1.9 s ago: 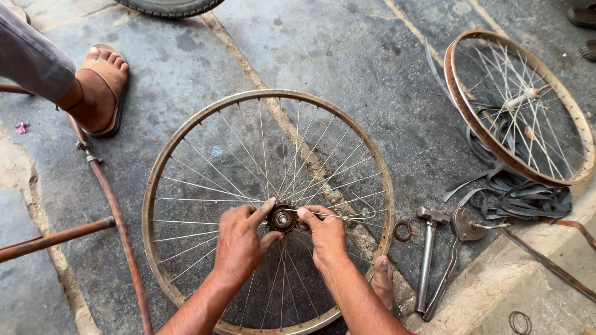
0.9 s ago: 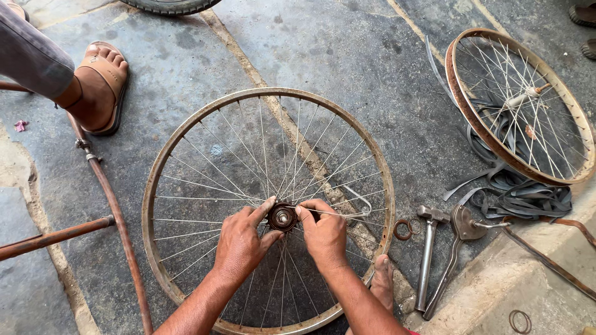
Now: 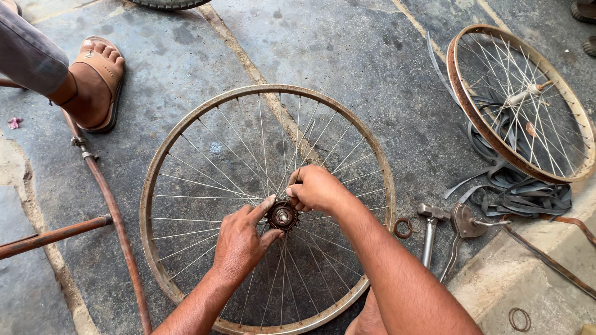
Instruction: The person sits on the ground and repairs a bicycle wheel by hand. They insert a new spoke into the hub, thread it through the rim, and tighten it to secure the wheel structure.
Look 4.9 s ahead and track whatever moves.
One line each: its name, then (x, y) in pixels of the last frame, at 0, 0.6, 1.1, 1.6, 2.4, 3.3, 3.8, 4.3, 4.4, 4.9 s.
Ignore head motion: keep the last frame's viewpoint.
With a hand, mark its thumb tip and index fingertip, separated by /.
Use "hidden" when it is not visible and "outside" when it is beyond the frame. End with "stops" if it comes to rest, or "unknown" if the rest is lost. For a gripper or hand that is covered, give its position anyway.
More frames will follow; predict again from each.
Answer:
bent metal spoke with hooked end: (308, 154) (316, 152) (324, 158) (342, 171) (394, 244) (393, 223) (393, 224) (396, 249) (393, 248) (383, 243)
left hand: (281, 239)/(271, 197) (280, 239)/(271, 197) (282, 233)/(268, 195) (290, 215)/(277, 197) (260, 205)/(279, 205) (275, 216)/(290, 202) (276, 224)/(290, 209) (273, 235)/(306, 195) (260, 232)/(306, 193) (209, 215)/(310, 186)
right hand: (289, 188)/(290, 191) (292, 188)/(292, 194) (295, 188)/(295, 193) (303, 188)/(302, 191) (319, 208)/(302, 197) (333, 222)/(326, 215) (332, 227)/(327, 219) (323, 220)/(327, 208) (320, 220)/(321, 209) (308, 209)/(303, 204)

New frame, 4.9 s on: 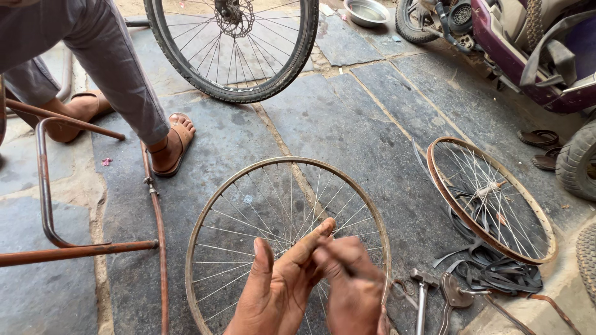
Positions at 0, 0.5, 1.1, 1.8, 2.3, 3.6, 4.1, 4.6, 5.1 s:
bent metal spoke with hooked end: (384, 284) (386, 282) (386, 263) (425, 261) (375, 297) (345, 313) (344, 313) (342, 312) (347, 309)
left hand: (254, 240)/(328, 231) (245, 241)/(321, 228) (305, 258)/(298, 228) (297, 257)/(298, 246) (311, 268)/(311, 256) (300, 263)/(302, 268) (298, 269)/(299, 270) (299, 268)/(301, 269) (293, 259)/(303, 257)
right hand: (324, 251)/(320, 247) (314, 250)/(314, 241) (332, 255)/(328, 247) (368, 245)/(357, 233) (316, 268)/(310, 260) (305, 274)/(310, 262) (303, 277)/(307, 264) (301, 275)/(310, 264) (308, 270)/(314, 258)

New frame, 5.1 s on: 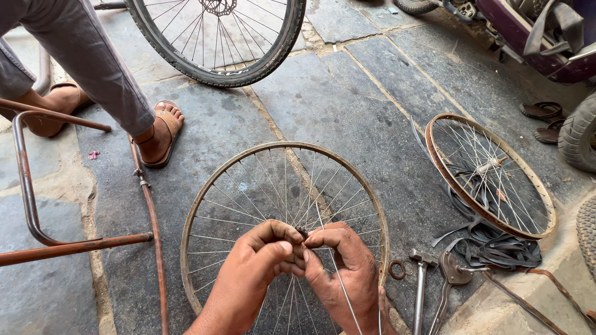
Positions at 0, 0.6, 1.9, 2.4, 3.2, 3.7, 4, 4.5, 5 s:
left hand: (288, 244)/(299, 242) (296, 247)/(299, 246) (299, 251)/(300, 251) (299, 250)/(300, 249) (294, 248)/(298, 248) (295, 245)/(302, 243) stops

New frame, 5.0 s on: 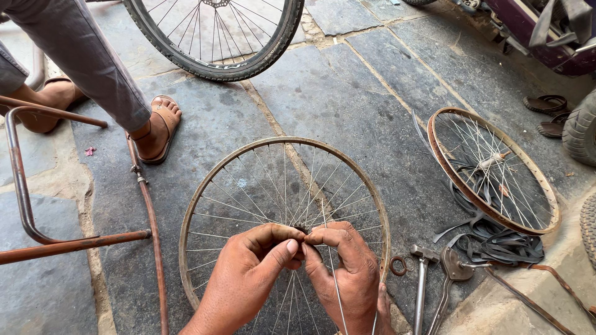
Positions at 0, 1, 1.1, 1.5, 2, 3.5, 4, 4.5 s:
bent metal spoke with hooked end: (338, 292) (384, 240) (380, 239) (346, 247) (338, 261) (331, 256) (337, 238) (348, 251)
left hand: (291, 242)/(302, 238) (267, 248)/(270, 245) (267, 251)/(270, 248) (254, 261)/(258, 255) (268, 265)/(262, 244) (289, 269)/(280, 231) stops
right hand: (303, 247)/(311, 237) (353, 223)/(345, 215) (340, 231)/(333, 226) (309, 246)/(310, 242) (306, 254)/(304, 246) (304, 247)/(303, 243) (305, 243)/(307, 244) (309, 244)/(309, 243)

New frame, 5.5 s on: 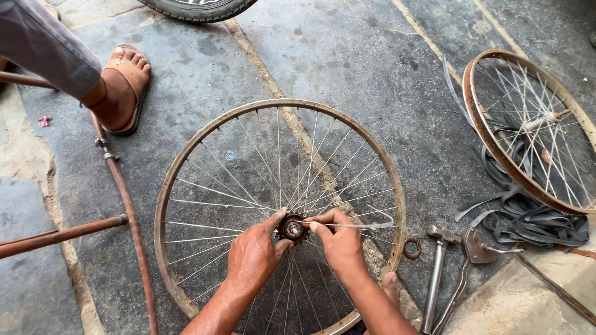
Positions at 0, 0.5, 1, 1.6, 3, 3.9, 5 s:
bent metal spoke with hooked end: (358, 226) (346, 239) (343, 235) (361, 224) (313, 295) (331, 294) (362, 252)
left hand: (291, 247)/(281, 209) (294, 246)/(280, 208) (293, 246)/(282, 207) (293, 247)/(282, 210) (276, 206)/(287, 194) (292, 226)/(295, 226) (277, 226)/(279, 222)
right hand: (309, 219)/(311, 218) (307, 225)/(307, 222) (306, 222)/(308, 222) (316, 222)/(317, 220) (290, 237)/(293, 226) (298, 237)/(302, 230) (328, 218)/(322, 206)

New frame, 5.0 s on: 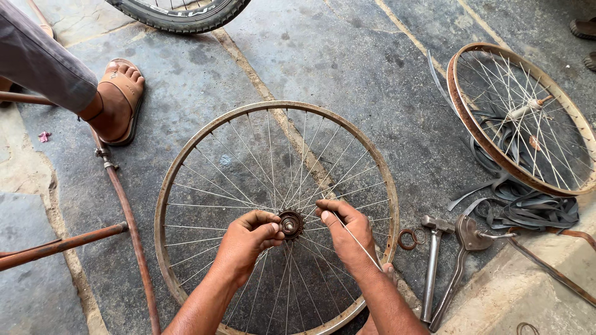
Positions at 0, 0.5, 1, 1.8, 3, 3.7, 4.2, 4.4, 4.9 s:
bent metal spoke with hooked end: (359, 245) (357, 246) (370, 214) (348, 222) (342, 212) stops
right hand: (325, 214)/(319, 203) (325, 215)/(318, 205) (325, 210)/(321, 203) (309, 222)/(308, 221) (302, 214)/(301, 212) (305, 214)/(304, 214) (307, 214)/(306, 213) (305, 215)/(304, 215) (304, 217)/(303, 217)

